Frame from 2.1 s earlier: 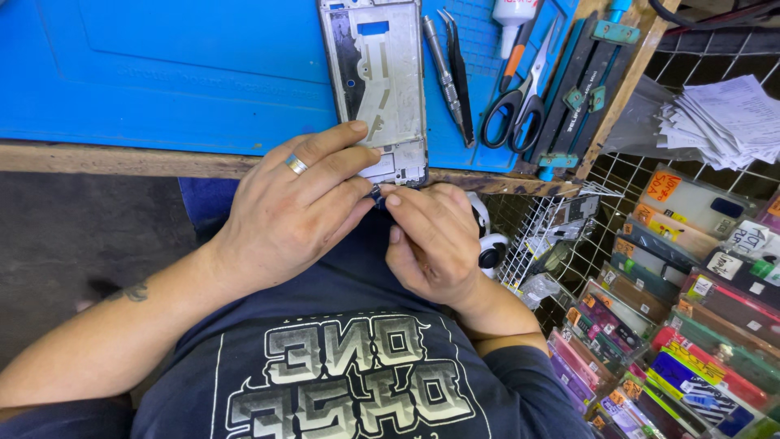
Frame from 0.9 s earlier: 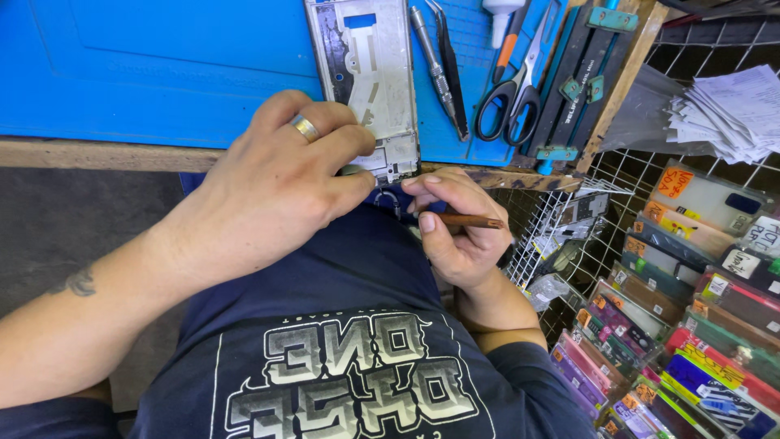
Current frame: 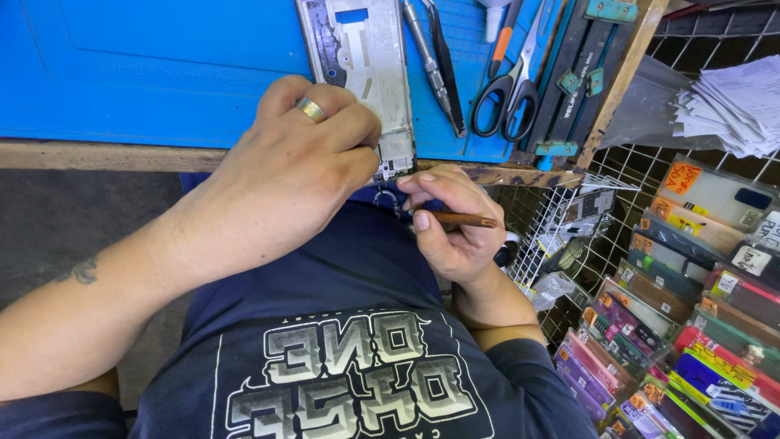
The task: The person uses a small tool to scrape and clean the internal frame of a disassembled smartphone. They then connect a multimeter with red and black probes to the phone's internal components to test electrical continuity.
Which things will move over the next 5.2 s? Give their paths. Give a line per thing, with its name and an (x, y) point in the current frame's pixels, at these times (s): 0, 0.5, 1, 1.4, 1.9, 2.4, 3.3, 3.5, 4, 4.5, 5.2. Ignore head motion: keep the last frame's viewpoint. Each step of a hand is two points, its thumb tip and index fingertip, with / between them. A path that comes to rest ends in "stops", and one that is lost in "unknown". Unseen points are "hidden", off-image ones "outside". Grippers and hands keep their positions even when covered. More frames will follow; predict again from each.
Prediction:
brown-handled scraping tool: (455, 218) (456, 219) (420, 220) (392, 221) (390, 221) (410, 227) (393, 233) (390, 231) (392, 231) (417, 237) (416, 238)
left hand: (353, 184)/(353, 177) (351, 179)/(353, 174) (359, 180)/(358, 171) (361, 205)/(359, 175) (347, 207)/(358, 169) (367, 202)/(363, 172) (364, 200)/(357, 178) (361, 200)/(355, 181) (362, 200)/(359, 182) (365, 202)/(361, 179) (359, 205)/(358, 183)
right hand: (417, 211)/(423, 173) (420, 213)/(425, 175) (427, 196)/(417, 180) (380, 204)/(383, 180) (375, 197)/(383, 180) (394, 191)/(399, 179) (383, 196)/(384, 178) (377, 199)/(380, 178) (380, 197)/(380, 182) (393, 195)/(401, 180) (388, 194)/(398, 180)

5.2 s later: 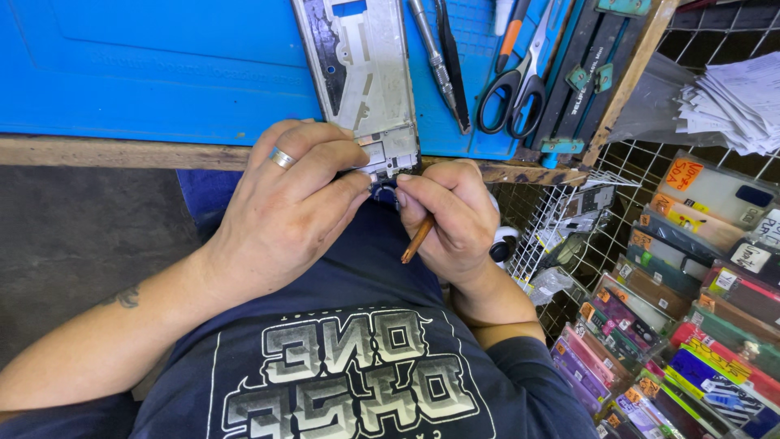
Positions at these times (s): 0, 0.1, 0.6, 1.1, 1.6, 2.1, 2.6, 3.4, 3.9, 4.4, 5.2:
silver smartphone internal frame: (362, 67) (360, 68) (360, 68) (359, 68) (357, 68) (358, 67) (359, 67) (351, 90) (354, 180) (349, 215) (358, 221)
brown-handled scraping tool: (420, 235) (419, 235) (418, 236) (417, 237) (410, 240) (386, 234) (382, 234) hidden hidden (449, 144) (440, 160)
left hand: (364, 201)/(364, 179) (363, 201)/(364, 179) (360, 203)/(362, 181) (361, 200)/(363, 178) (360, 200)/(363, 172) (351, 197)/(359, 171) (335, 212)/(357, 176) (358, 220)/(371, 195) (352, 197)/(354, 130) (348, 201)/(349, 160) (352, 220)/(337, 192)

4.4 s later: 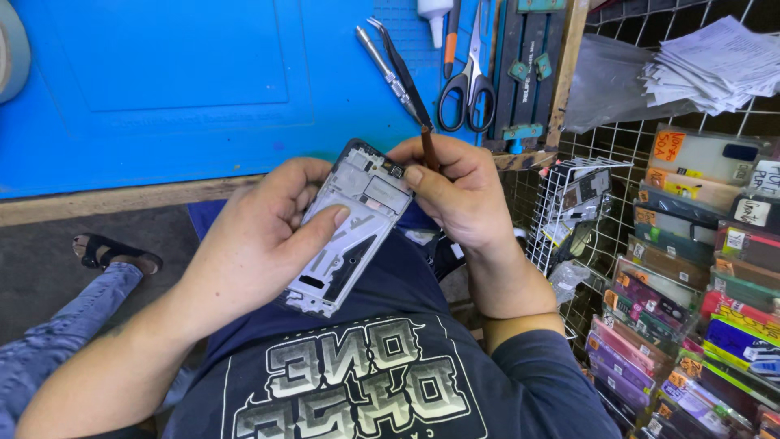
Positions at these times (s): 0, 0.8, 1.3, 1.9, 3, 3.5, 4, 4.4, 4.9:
silver smartphone internal frame: (347, 229) (356, 233) (336, 238) (356, 268) (357, 271) (352, 252) (350, 259) (350, 261) (337, 247)
brown-handled scraping tool: (429, 150) (423, 165) (394, 161) (388, 138) (385, 140) (384, 148) (390, 186) (389, 186) (385, 176)
left hand: (342, 214)/(338, 178) (349, 232)/(332, 208) (353, 174)/(354, 165) (338, 161)/(356, 166) (347, 173)/(354, 179) (346, 178)/(353, 177) (352, 205)/(341, 184) (354, 208)/(340, 193) (324, 172)/(327, 159)
right hand: (409, 172)/(395, 160) (400, 188)/(399, 180) (381, 184)/(372, 167) (374, 164)/(367, 150) (371, 164)/(365, 154) (372, 169)/(364, 158) (368, 203)/(373, 175) (364, 203)/(369, 179) (363, 184)/(364, 156)

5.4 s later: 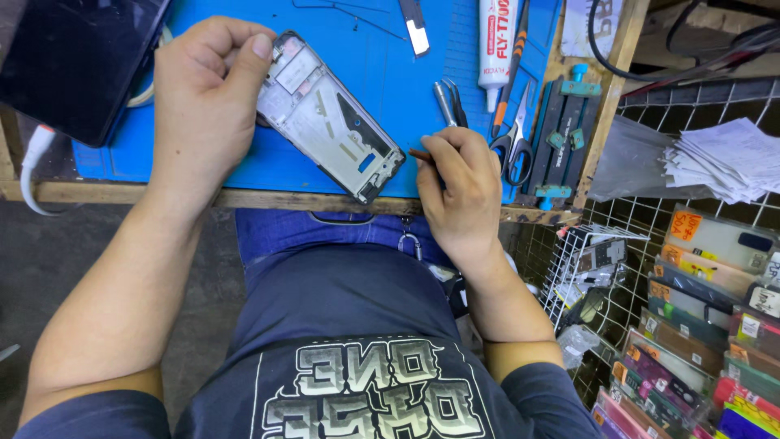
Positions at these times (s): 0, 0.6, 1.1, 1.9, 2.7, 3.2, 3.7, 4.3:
brown-handled scraping tool: (423, 156) (425, 135) (419, 128) hidden (411, 136) (406, 139) hidden hidden
left hand: (269, 45)/(278, 49) (266, 120)/(250, 78) (228, 264)/(220, 232) (189, 185)/(181, 129) outside outside outside unknown
right hand: (425, 161)/(426, 140) (429, 150)/(442, 122) (413, 150)/(429, 124) (372, 184)/(376, 147) (397, 178)/(407, 148) (390, 175)/(404, 147) stops

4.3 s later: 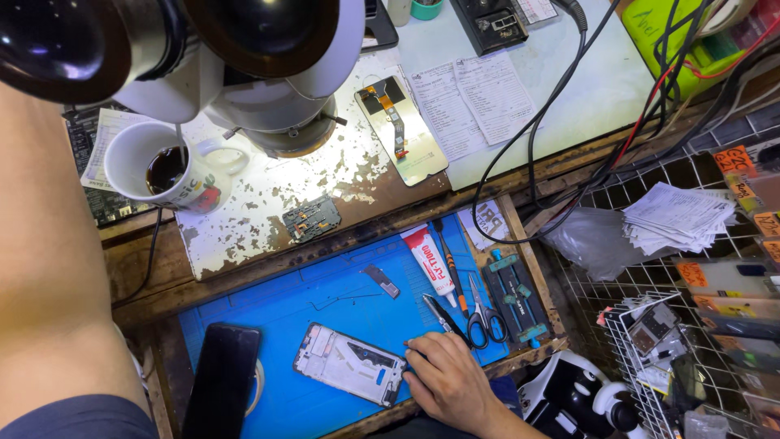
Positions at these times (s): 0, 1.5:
left hand: (138, 9)/(131, 5) (148, 37)/(129, 12)

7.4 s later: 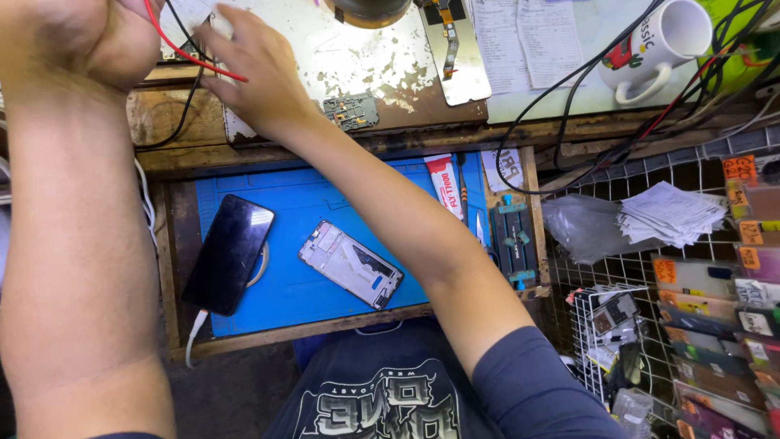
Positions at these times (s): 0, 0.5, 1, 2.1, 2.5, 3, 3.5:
silver smartphone internal frame: (351, 265) (351, 265) (351, 265) (350, 263) (266, 159) (265, 146) (263, 152)
red and black probe leads: (193, 55) (252, 106) (280, 146) (306, 107) (316, 76) (303, 51) (282, 45)
right hand: (174, 65)/outside (249, 108)/(256, 95) (263, 146)/(259, 135) (286, 125)/(284, 115) (295, 80)/(294, 75) (275, 60)/(274, 55) (261, 52)/(257, 51)

